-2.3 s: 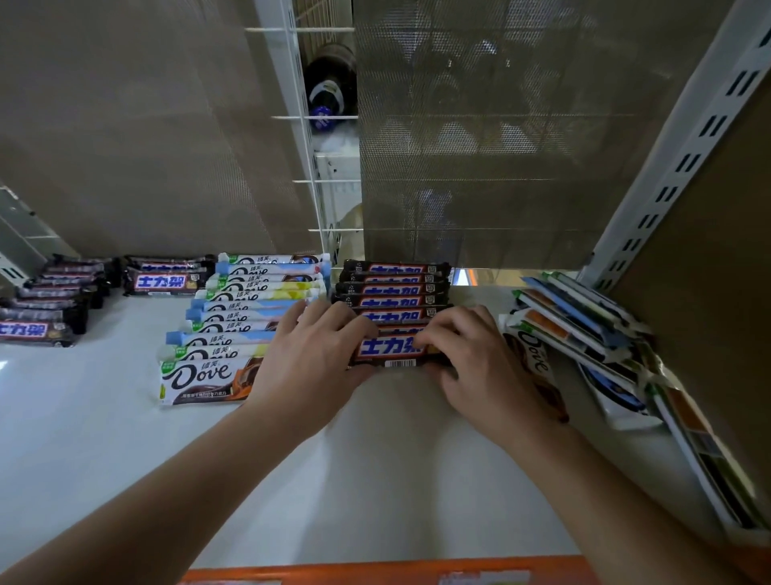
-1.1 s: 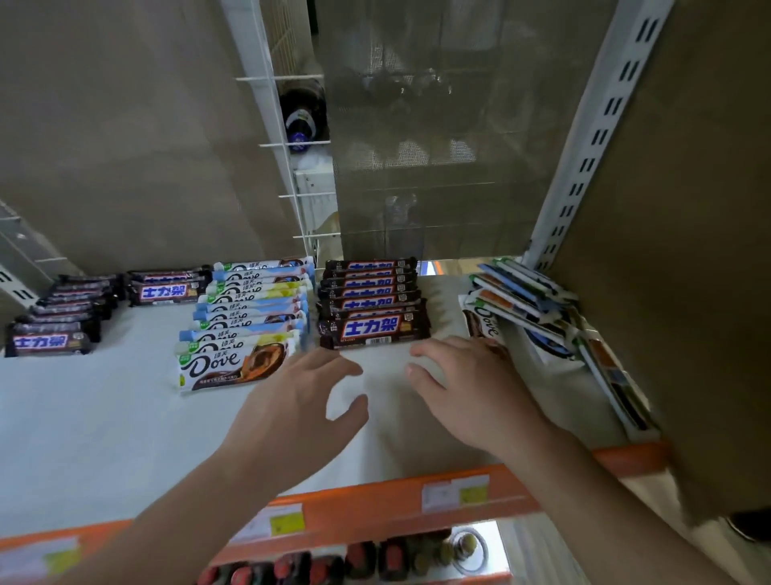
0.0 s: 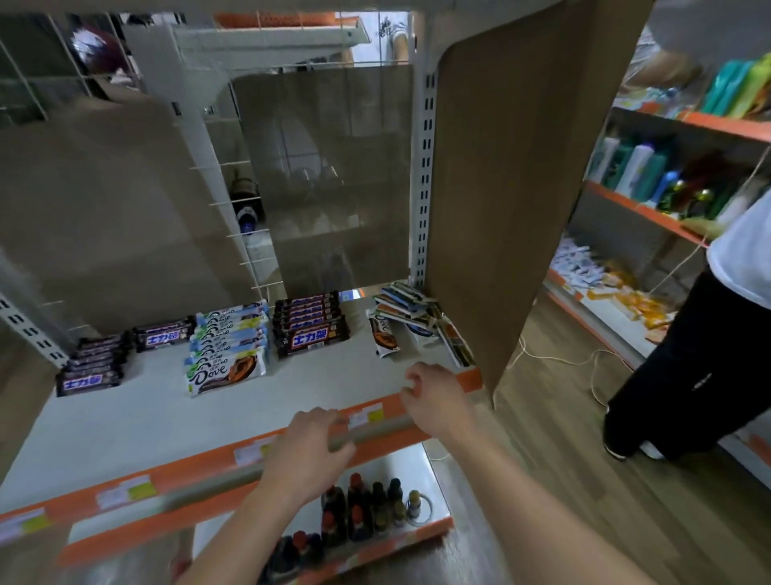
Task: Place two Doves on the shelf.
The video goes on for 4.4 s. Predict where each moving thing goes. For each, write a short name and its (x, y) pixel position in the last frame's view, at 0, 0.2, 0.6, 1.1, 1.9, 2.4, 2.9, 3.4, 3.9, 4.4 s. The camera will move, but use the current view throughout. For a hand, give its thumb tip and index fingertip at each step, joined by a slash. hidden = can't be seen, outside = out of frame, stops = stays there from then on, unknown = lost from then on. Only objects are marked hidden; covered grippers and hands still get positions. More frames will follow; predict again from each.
white and brown Dove bar: (383, 334) (383, 334) (383, 334) (380, 333) (369, 372) (374, 376) (331, 350) (282, 363) (189, 418) (99, 448)
white and brown Dove bar: (454, 343) (454, 343) (451, 331) (451, 327) (421, 361) (423, 361) (420, 337) (393, 332) (318, 354) (227, 395)
left hand: (354, 438)/(353, 418) (376, 397)/(374, 379) (389, 357)/(395, 336) (378, 368)/(399, 344) (342, 369)/(367, 343) (357, 376)/(366, 356) (310, 372)/(315, 341) (256, 390)/(257, 358) (159, 449)/(154, 418) (48, 503)/(43, 455)
right hand: (404, 389)/(406, 379) (436, 365)/(442, 351) (449, 358)/(450, 343) (451, 346)/(448, 317) (437, 355)/(428, 349) (436, 364)/(419, 345) (440, 342)/(422, 321) (414, 352)/(391, 325) (338, 367)/(315, 345) (238, 404)/(217, 380)

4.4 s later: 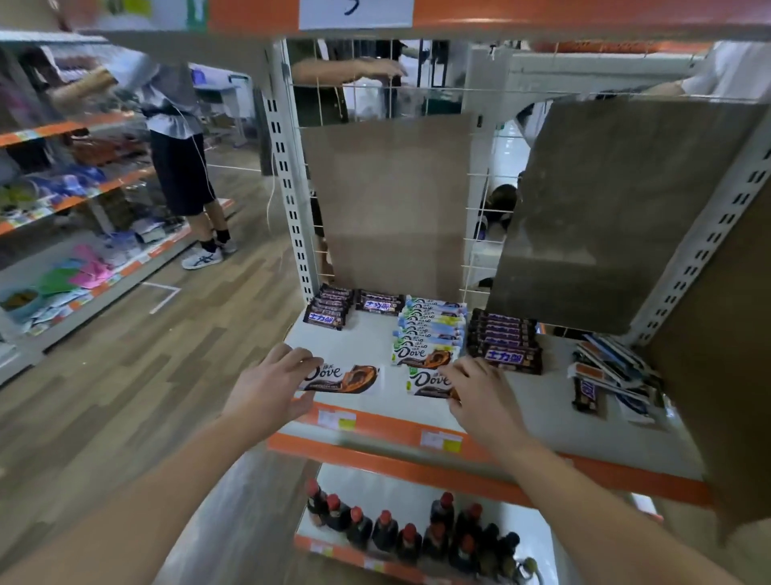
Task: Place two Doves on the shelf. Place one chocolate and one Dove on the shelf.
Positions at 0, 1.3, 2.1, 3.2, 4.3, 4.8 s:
white and brown Dove bar: (339, 378) (380, 376) (416, 375) (422, 369) stops
white and brown Dove bar: (441, 382) (419, 361) (424, 357) (424, 357) hidden hidden
left hand: (310, 404)/(317, 368) (357, 385)/(361, 363) (394, 387)/(399, 363) (402, 369)/(407, 357) (425, 394)/(428, 378) (500, 430)/(502, 409)
right hand: (449, 395)/(437, 365) (426, 372)/(424, 364) (440, 388)/(437, 364) (445, 379)/(443, 368) (463, 404)/(468, 393) (563, 449)/(565, 438)

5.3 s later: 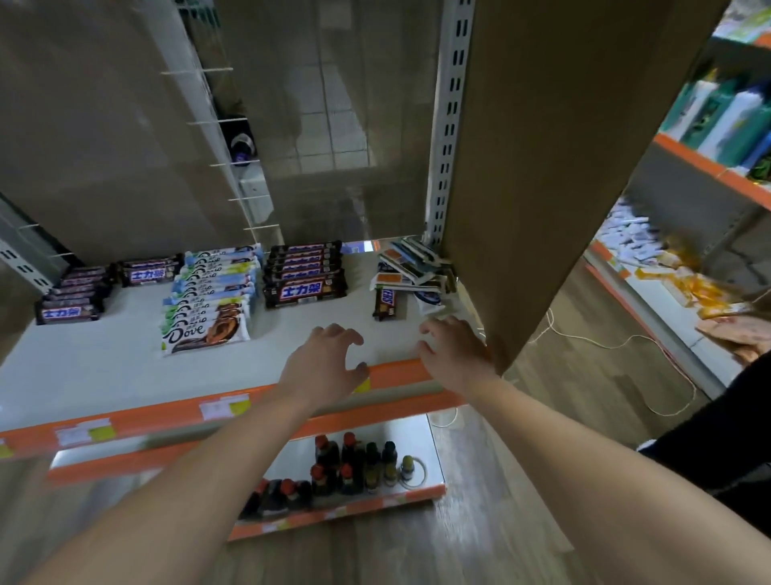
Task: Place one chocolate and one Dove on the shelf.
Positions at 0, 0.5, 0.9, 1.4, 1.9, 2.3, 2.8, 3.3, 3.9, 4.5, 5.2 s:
brown Snickers bar: (385, 300) (385, 300) (392, 305) (380, 298) (376, 323) (365, 329) (356, 330) (305, 320) (174, 375) (71, 388) (71, 379)
white Dove bar with blue swirl: (430, 298) (430, 298) (429, 300) (424, 308) (441, 327) (417, 336) (413, 334) (413, 316) (326, 331) (217, 350) (210, 338)
left hand: (367, 360)/(365, 336) (337, 344)/(338, 326) (404, 317)/(387, 293) (381, 306)/(379, 291) (341, 313)/(352, 316) (347, 345)/(345, 320) (345, 344)/(337, 331) (283, 332)/(287, 312) (133, 397)/(143, 371) (16, 417)/(28, 389) (15, 403)/(23, 376)
right hand: (421, 338)/(420, 329) (418, 299)/(423, 288) (430, 309)/(441, 293) (415, 317)/(436, 305) (409, 311)/(432, 322) (426, 352)/(442, 343) (420, 349)/(431, 339) (427, 328)/(425, 310) (340, 344)/(332, 323) (223, 361)/(221, 341) (210, 349)/(207, 327)

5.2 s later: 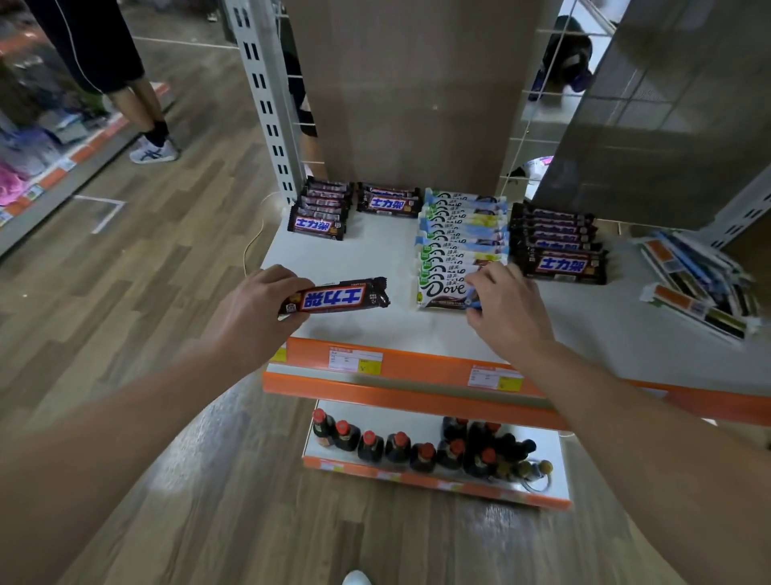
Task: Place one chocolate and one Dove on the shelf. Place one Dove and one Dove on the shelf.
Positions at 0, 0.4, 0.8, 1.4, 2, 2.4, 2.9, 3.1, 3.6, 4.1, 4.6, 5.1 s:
brown Snickers bar: (335, 298) (349, 300) (367, 299) (469, 293) (536, 331) (570, 311) (578, 299) (567, 286) (559, 278) (567, 275) stops
white and brown Dove bar: (698, 312) (698, 312) (698, 312) (698, 312) (698, 312) (698, 312) (698, 312) (698, 312) (698, 312) (698, 312) (701, 312) (693, 343)
left hand: (302, 311)/(313, 285) (319, 314)/(329, 288) (337, 313)/(348, 285) (489, 318)/(467, 317) (520, 330)/(527, 297) (547, 320)/(543, 288) (563, 308)/(557, 279) (564, 292)/(548, 267) (569, 280)/(542, 259) (562, 273)/(556, 245) (653, 315)/(660, 296) (663, 341)/(654, 326)
right hand: (471, 307)/(470, 281) (469, 307)/(469, 281) (470, 309)/(470, 274) (482, 283)/(481, 288) (551, 312)/(530, 307) (619, 329)/(614, 294) (619, 319)/(619, 295) (604, 303)/(603, 283) (590, 289)/(598, 272) (641, 272)/(641, 257) (700, 316)/(693, 303) (739, 263)/(741, 244)

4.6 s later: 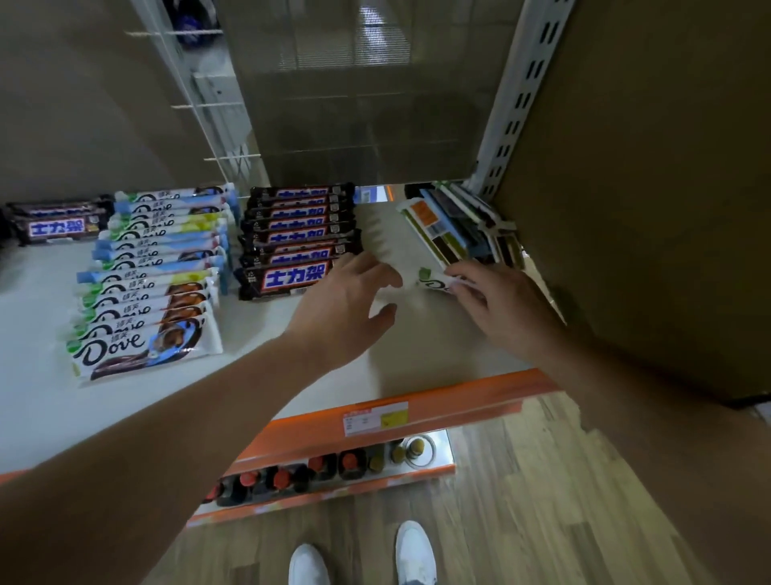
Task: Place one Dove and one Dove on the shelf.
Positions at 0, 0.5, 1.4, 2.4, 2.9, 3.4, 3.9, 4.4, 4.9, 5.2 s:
white and brown Dove bar: (455, 282) (442, 325) (415, 341) (383, 325) (285, 305) (104, 431) outside outside outside outside
white and yellow Dove bar: hidden hidden (467, 262) (481, 251) (484, 279) (406, 327) (194, 361) (130, 359) (142, 360) (139, 359)
left hand: (392, 306)/(398, 280) (408, 335)/(404, 315) (373, 353)/(385, 326) (347, 340)/(360, 301) (246, 330)/(245, 275) (54, 471)/(52, 387) outside outside outside outside
right hand: (452, 289)/(446, 273) (476, 219)/(477, 194) (485, 273)/(488, 266) (494, 276)/(489, 230) (511, 312)/(493, 262) (433, 367)/(412, 303) (210, 408)/(196, 365) (145, 389)/(116, 373) (149, 379)/(130, 369) (165, 351)/(146, 341)

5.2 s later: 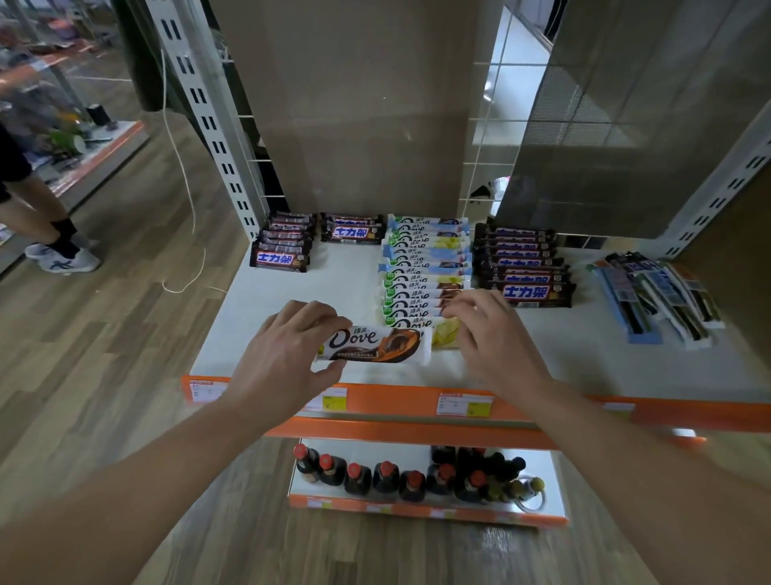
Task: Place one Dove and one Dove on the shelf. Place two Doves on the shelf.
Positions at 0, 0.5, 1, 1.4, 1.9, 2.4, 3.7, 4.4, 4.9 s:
white and brown Dove bar: (372, 344) (430, 342) (429, 336) (426, 327) (427, 318) stops
white and yellow Dove bar: (430, 328) (432, 307) stops
light blue Dove bar: (626, 302) (626, 302) (626, 302) (626, 302) (626, 302) (626, 302) (626, 302) (636, 324) (669, 338)
white Dove bar with blue swirl: hidden hidden hidden hidden hidden hidden hidden (698, 304) (710, 319)
left hand: (342, 360)/(346, 325) (404, 357)/(406, 323) (397, 352)/(400, 324) (393, 336)/(399, 312) (397, 325)/(405, 304) (394, 333)/(400, 308) (669, 376)/(665, 344) (642, 321)/(651, 310) (676, 334)/(670, 330)
right hand: (462, 325)/(447, 315) (469, 348)/(463, 325) (459, 343)/(463, 316) (454, 335)/(460, 311) (453, 328)/(461, 304) (456, 325)/(465, 298) (752, 381)/(741, 358) (723, 326)/(724, 302) (710, 335)/(720, 325)

